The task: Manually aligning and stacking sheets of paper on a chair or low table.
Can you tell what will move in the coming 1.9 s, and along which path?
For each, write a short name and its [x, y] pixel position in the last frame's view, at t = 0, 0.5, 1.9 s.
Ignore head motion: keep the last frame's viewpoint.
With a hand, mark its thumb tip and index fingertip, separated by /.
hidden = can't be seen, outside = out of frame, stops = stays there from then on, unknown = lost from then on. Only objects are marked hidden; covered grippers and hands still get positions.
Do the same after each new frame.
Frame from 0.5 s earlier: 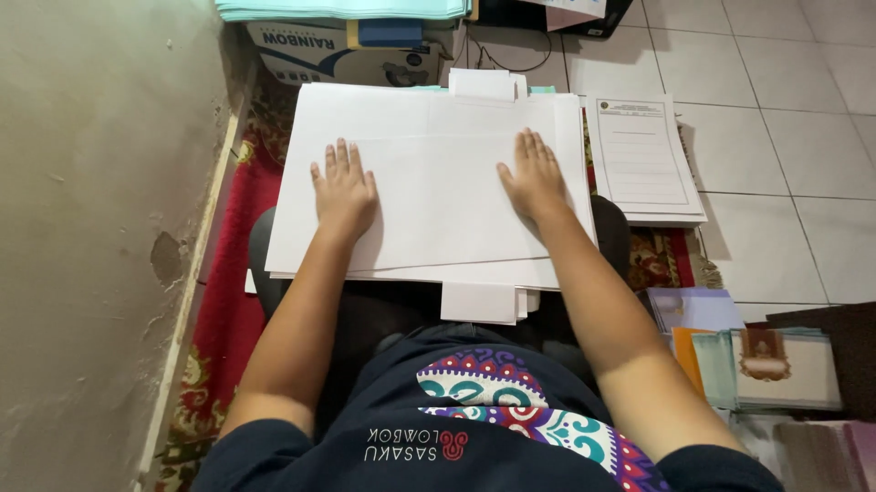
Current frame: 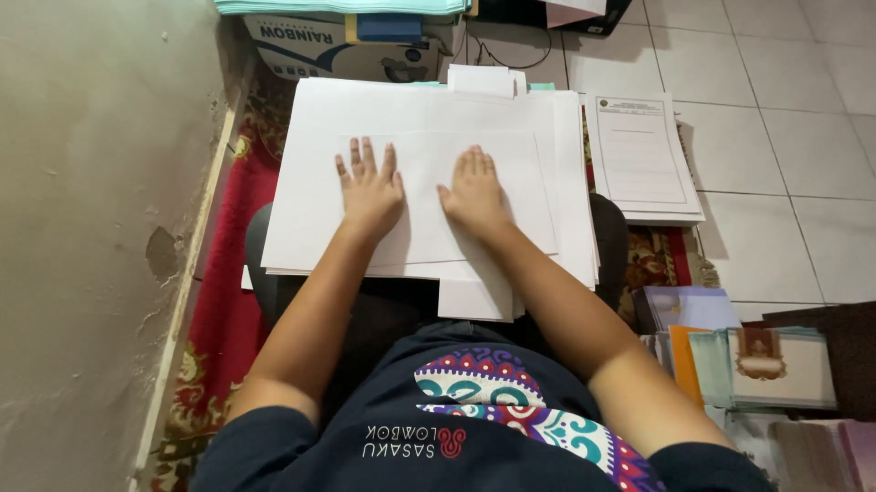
left hand: [399, 173]/[389, 146] [422, 159]/[416, 133] [400, 179]/[390, 151]
right hand: [437, 187]/[462, 156] [429, 169]/[456, 138] [455, 180]/[474, 148]

